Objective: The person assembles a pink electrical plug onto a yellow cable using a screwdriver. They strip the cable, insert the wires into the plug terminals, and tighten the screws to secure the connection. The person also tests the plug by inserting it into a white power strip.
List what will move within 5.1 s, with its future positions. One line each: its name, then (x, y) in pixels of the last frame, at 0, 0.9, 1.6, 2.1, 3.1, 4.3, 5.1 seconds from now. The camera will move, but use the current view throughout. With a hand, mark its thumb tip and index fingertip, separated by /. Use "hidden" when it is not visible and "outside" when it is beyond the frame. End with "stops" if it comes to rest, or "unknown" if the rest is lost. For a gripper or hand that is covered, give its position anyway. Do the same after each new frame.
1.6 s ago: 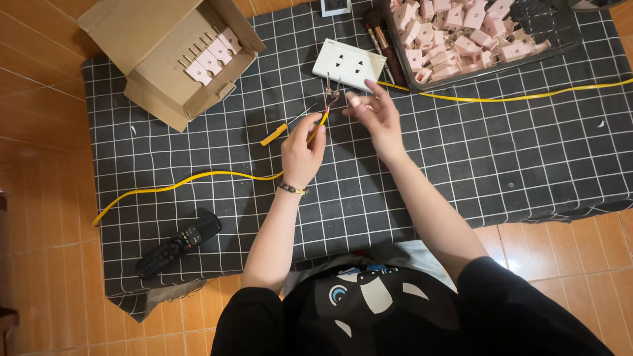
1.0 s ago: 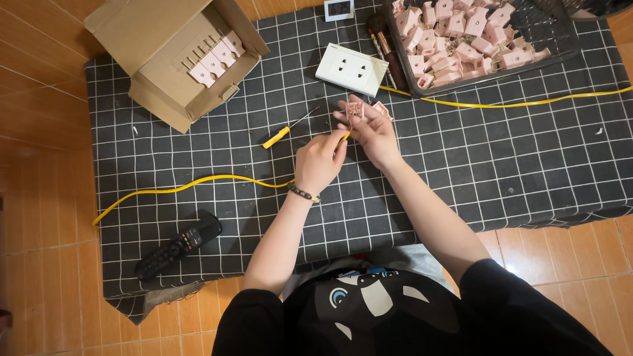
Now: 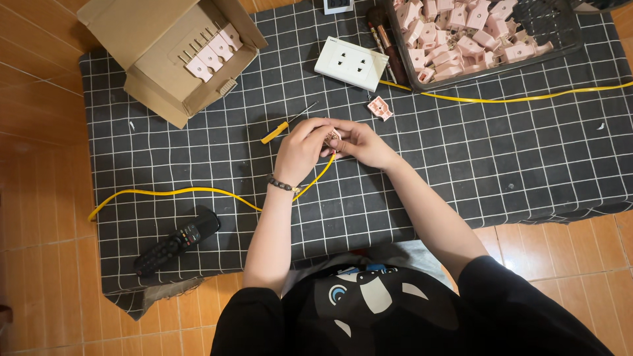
yellow cable: (218, 191) (219, 191) (220, 191) (221, 191) (222, 190) (226, 179) (230, 180)
pink plug body: (333, 137) (335, 136) (334, 131) (334, 131) (332, 135) (346, 123) (350, 119)
left hand: (325, 132)/(333, 126) (324, 131)/(330, 127) (322, 129)/(329, 126) (324, 128)/(329, 126) (323, 130)/(326, 129) (324, 124)/(319, 123) (340, 150)/(339, 150)
right hand: (328, 144)/(318, 120) (327, 141)/(317, 128) (334, 128)/(322, 121) (335, 129)/(322, 119) (332, 141)/(319, 126) (344, 115)/(336, 117) (349, 108)/(339, 110)

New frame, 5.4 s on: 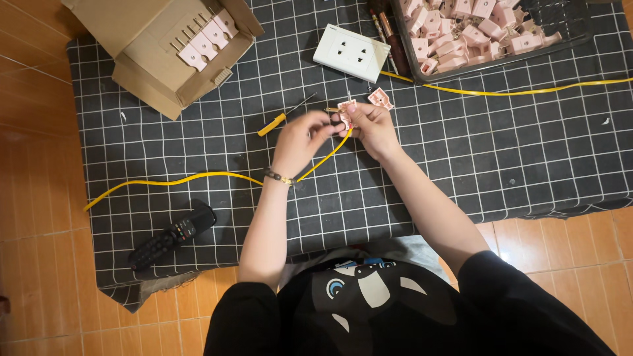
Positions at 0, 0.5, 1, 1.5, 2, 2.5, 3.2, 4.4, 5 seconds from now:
yellow cable: (226, 174) (223, 182) (223, 188) (222, 190) (228, 174) (231, 173) (230, 172) (222, 184) (222, 182)
pink plug body: (347, 113) (337, 129) (334, 138) (336, 128) (353, 107) (362, 99) (364, 100) (343, 115) (344, 119)
pink plug cover half: (380, 99) (380, 99) (380, 99) (380, 99) (380, 99) hidden hidden (335, 112) (344, 119)
left hand: (334, 126)/(334, 120) (321, 124)/(327, 124) (321, 133)/(325, 133) (312, 117)/(319, 109) (326, 114)/(335, 103) (332, 121)/(340, 113) (332, 123)/(337, 119) (333, 119)/(331, 116) (344, 126)/(352, 110)
right hand: (345, 100)/(336, 105) (331, 121)/(323, 126) (325, 135)/(322, 143) (330, 121)/(325, 128) (349, 94)/(341, 100) (355, 96)/(358, 96) (358, 99)/(363, 102) (337, 112)/(331, 112) (338, 113)/(329, 103)

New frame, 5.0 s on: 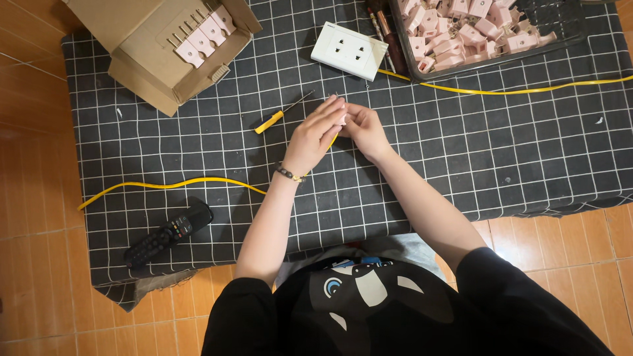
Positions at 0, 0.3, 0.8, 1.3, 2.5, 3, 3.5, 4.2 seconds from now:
pink plug body: (342, 117) (334, 116) (337, 110) (333, 122) (329, 114) (331, 111) (329, 113) (321, 108)
pink plug cover half: (342, 117) (334, 115) (337, 109) (333, 122) (329, 114) (331, 110) (329, 113) hidden
left hand: (342, 123)/(350, 108) (332, 121)/(340, 98) (340, 125)/(341, 102) (331, 114)/(338, 105) (318, 99)/(314, 96) (327, 117)/(326, 114) (331, 114)/(322, 96) (323, 103)/(323, 96)
right hand: (336, 110)/(327, 101) (337, 114)/(324, 104) (331, 114)/(325, 104) (324, 132)/(318, 114) (323, 116)/(318, 112) (322, 117)/(322, 106) (320, 123)/(320, 107) (367, 93)/(373, 83)

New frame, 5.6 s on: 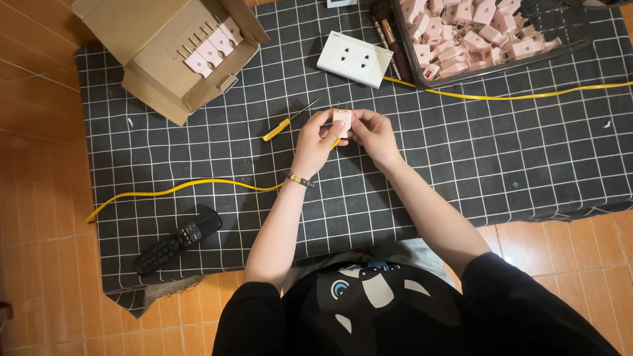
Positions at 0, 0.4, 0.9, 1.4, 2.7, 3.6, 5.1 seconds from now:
yellow-handled screwdriver: (289, 121) (289, 121) (289, 121) (302, 113) (307, 149) (327, 144) (334, 133)
left hand: (344, 120)/(343, 108) (345, 119)/(342, 104) (342, 115)/(339, 102) (303, 122)/(303, 110) (304, 149)/(301, 137) (329, 143)/(310, 145) (325, 136)/(319, 132)
right hand: (349, 115)/(342, 116) (350, 114)/(345, 118) (335, 128)/(334, 115) (341, 116)/(334, 114) (330, 124)/(330, 117) stops

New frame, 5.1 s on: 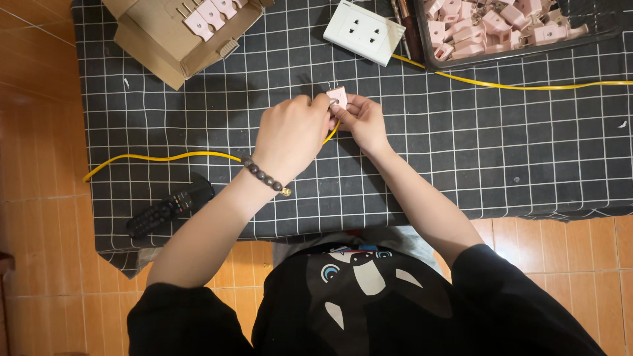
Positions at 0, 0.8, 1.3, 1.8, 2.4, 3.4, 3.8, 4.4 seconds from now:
pink plug body: (337, 98) (341, 98) (338, 96) (344, 100) (346, 97) (350, 102) (346, 101) (341, 95)
yellow-handled screwdriver: (330, 104) hidden hidden hidden hidden hidden hidden (274, 94)
left hand: (326, 113)/(320, 108) (343, 108)/(328, 107) (340, 99)/(341, 92) (347, 101)/(349, 101) (346, 97)/(346, 101) (336, 96)/(334, 94) (331, 96)/(334, 89) (273, 92)/(271, 67)

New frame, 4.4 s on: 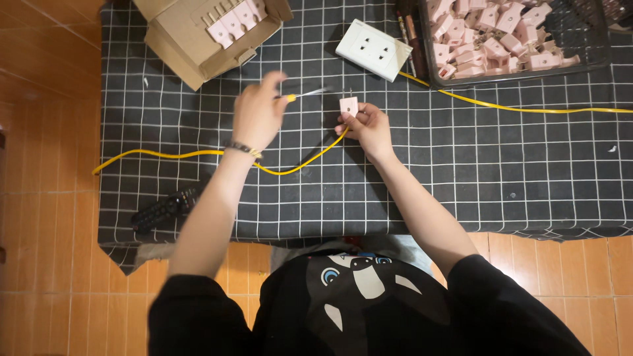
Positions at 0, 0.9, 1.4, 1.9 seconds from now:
yellow cable: (222, 152) (221, 156) (212, 160) (208, 132)
pink plug body: (348, 107) (345, 111) (331, 114) (331, 102)
yellow-handled screwdriver: (295, 97) (278, 103) stops
white power strip: (374, 50) (374, 50) (370, 51) (360, 96)
left hand: (286, 99)/(286, 76) (353, 118)/(341, 97) (334, 121)/(325, 101) (339, 107)/(333, 88)
right hand: (343, 112)/(345, 106) (354, 109)/(347, 116) (398, 57)/(410, 66) (385, 101)/(388, 95)

